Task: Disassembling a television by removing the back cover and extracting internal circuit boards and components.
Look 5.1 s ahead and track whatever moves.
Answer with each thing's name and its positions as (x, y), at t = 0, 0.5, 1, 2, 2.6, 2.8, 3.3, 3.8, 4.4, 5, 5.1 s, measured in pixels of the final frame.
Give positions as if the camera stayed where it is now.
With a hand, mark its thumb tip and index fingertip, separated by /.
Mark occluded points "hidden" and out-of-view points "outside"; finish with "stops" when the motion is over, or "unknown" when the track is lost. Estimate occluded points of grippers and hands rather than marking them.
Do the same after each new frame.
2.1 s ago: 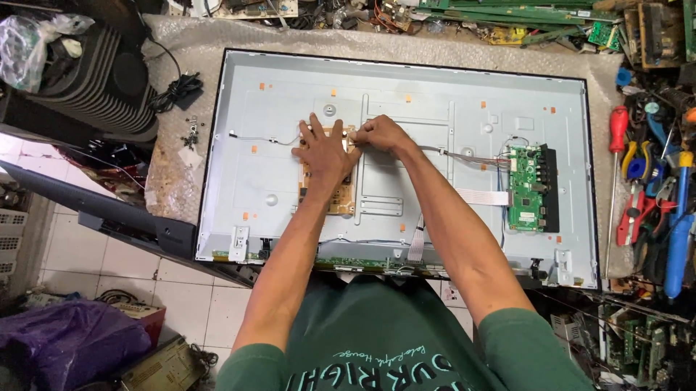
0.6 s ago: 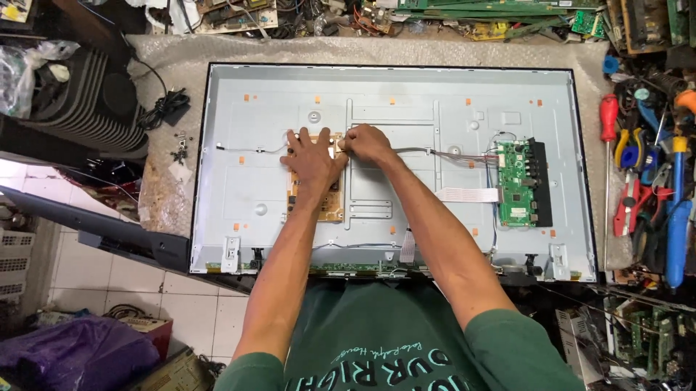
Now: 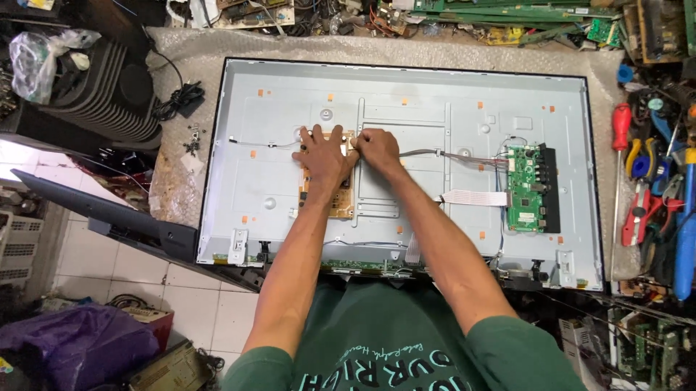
tan power supply circuit board: (328, 179) (328, 179) (328, 179) (324, 175) (320, 172) (319, 171) (316, 172) (316, 175) stops
thin grey backlight wire: (266, 144) (266, 144) (266, 144) (246, 141) (245, 141) (244, 140) (239, 140) stops
left hand: (357, 150)/(338, 130) (358, 151)/(340, 131) (309, 134)/(311, 124) (295, 138)/(299, 138) (295, 130)/(294, 134) (296, 129)/(296, 135) (293, 132)/(292, 137) (291, 137)/(290, 143) (291, 130)/(290, 146) (286, 139)/(284, 149) (285, 139)/(283, 150)
right hand: (357, 142)/(355, 147) (361, 140)/(360, 147) (367, 127)/(365, 121) (353, 170)/(354, 164) (343, 164)/(344, 157) (344, 163)/(346, 156) (342, 164)/(343, 157) (340, 166)/(342, 159) stops

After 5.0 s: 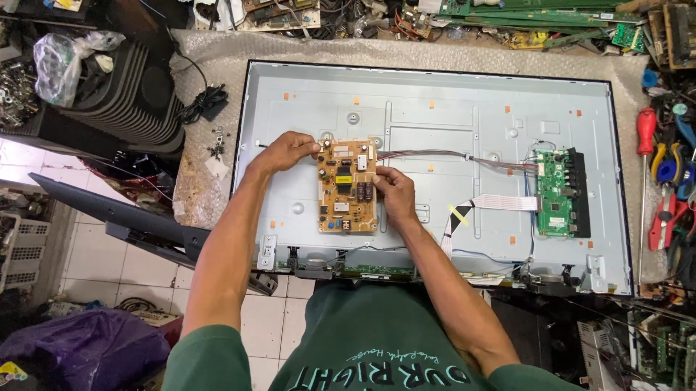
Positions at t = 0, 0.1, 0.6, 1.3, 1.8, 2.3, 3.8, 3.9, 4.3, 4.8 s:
tan power supply circuit board: (347, 187) (347, 186) (348, 184) (350, 188) (357, 183) (356, 184) (337, 174) (309, 151) outside outside
thin grey backlight wire: (272, 148) (272, 148) (271, 147) (273, 148) (273, 149) (293, 151) stops
left hand: (319, 148)/(317, 159) (318, 149)/(316, 159) (322, 143)/(321, 156) (323, 149)/(321, 159) (320, 150)/(322, 154) (324, 180)/(328, 175) (306, 177)/(306, 166) (279, 158)/(279, 148) outside unknown
right hand: (370, 176)/(371, 168) (371, 177)/(372, 168) (373, 175)/(374, 166) (375, 170)/(368, 166) (389, 169)/(384, 163) (385, 170)/(382, 164) (373, 185)/(376, 164) (378, 190)/(381, 169) (466, 252)/(465, 233) (503, 308)/(506, 290)

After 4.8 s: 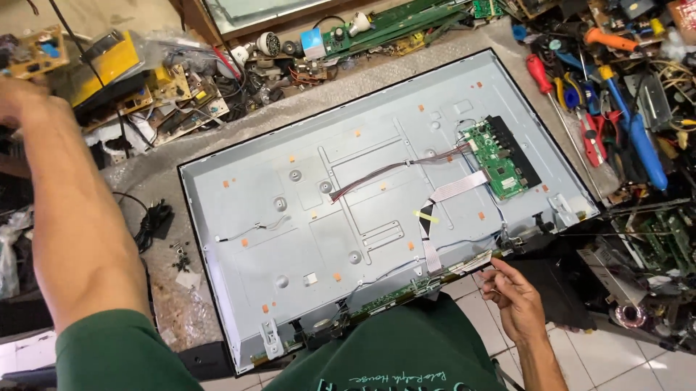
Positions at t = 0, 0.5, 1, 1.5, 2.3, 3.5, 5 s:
tan power supply circuit board: (58, 80) (77, 62) (86, 68) (83, 66) hidden hidden hidden
long red-handled screwdriver: (551, 102) (551, 102) (551, 102) (551, 102) (558, 97) (647, 69) (552, 90)
right hand: (496, 279)/(492, 261) (501, 277)/(497, 258) (517, 277)/(516, 263) (528, 287)/(528, 272) (596, 184)/(598, 181) (551, 144)/(547, 150) (569, 151)/(571, 156)

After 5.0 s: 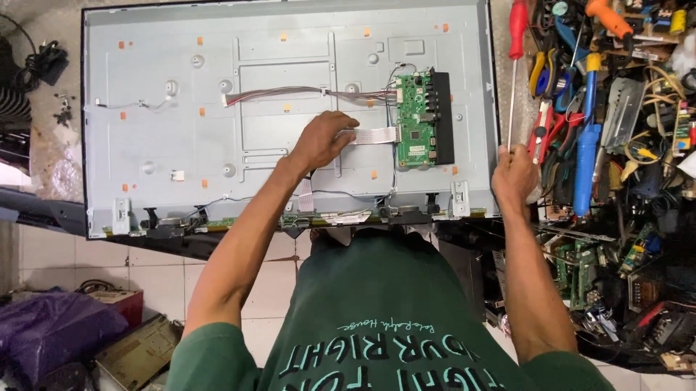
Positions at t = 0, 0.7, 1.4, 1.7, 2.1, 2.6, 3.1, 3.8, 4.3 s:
long red-handled screwdriver: (514, 70) (495, 74) (500, 75) (500, 74) (546, 48) (525, 65) (524, 84) (514, 107) (515, 109)
left hand: (353, 135)/(358, 126) (312, 158)/(313, 143) (351, 167)/(352, 157) (389, 172)/(391, 164) (369, 187)/(375, 178) (413, 168)/(420, 155) (434, 158)/(438, 157) (431, 158)/(423, 160) (454, 157)/(453, 155)
right hand: (501, 148)/(503, 155) (497, 140)/(507, 139) (498, 148)/(505, 142) (500, 148)/(503, 142) (492, 120)/(490, 130) (442, 141)/(441, 146) (446, 142)/(446, 146) outside outside/(585, 69)

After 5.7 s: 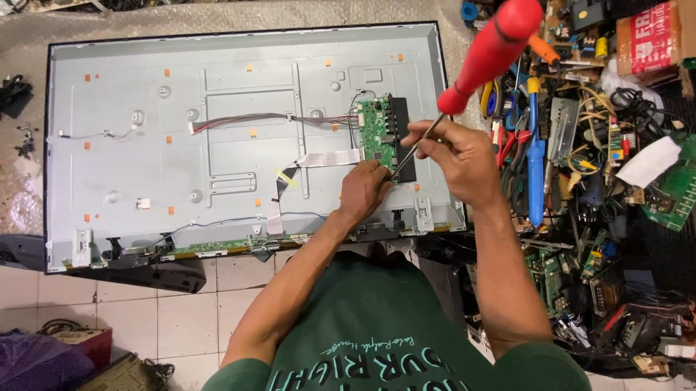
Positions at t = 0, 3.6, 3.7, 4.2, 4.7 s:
long red-handled screwdriver: (446, 111) outside outside (435, 5) outside
left hand: (390, 184)/(385, 180) (405, 51)/(399, 53) (407, 50)/(399, 53) (383, 95)/(383, 90) (377, 95)/(388, 96)
right hand: (412, 142)/(410, 130) outside outside outside (420, 7)/outside

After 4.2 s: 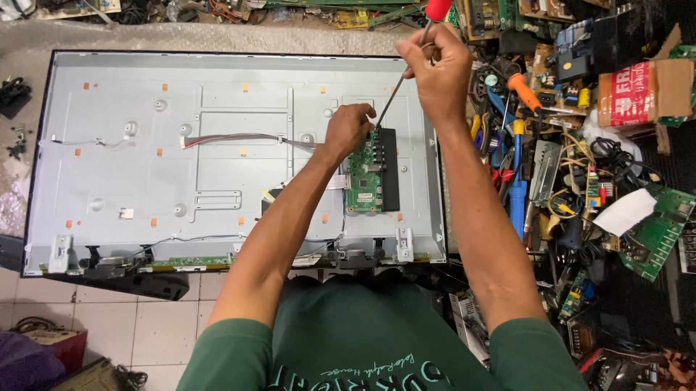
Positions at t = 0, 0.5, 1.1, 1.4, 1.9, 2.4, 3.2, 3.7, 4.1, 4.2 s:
long red-handled screwdriver: (415, 52) (412, 45) (418, 44) (418, 44) (441, 42) (503, 39) (450, 162) stops
left hand: (371, 124)/(372, 119) (366, 123)/(377, 124) (366, 121)/(374, 122) (366, 124)/(374, 122) (367, 125)/(375, 117) (328, 117)/(331, 115) (6, 180)/(12, 172) (4, 179)/(4, 170) outside outside/(5, 168)
right hand: (402, 41)/(406, 44) (402, 52)/(400, 44) (399, 63)/(399, 54) (397, 69)/(396, 60) (417, 59)/(417, 49) (476, 71)/(472, 68) (453, 195)/(456, 186) stops

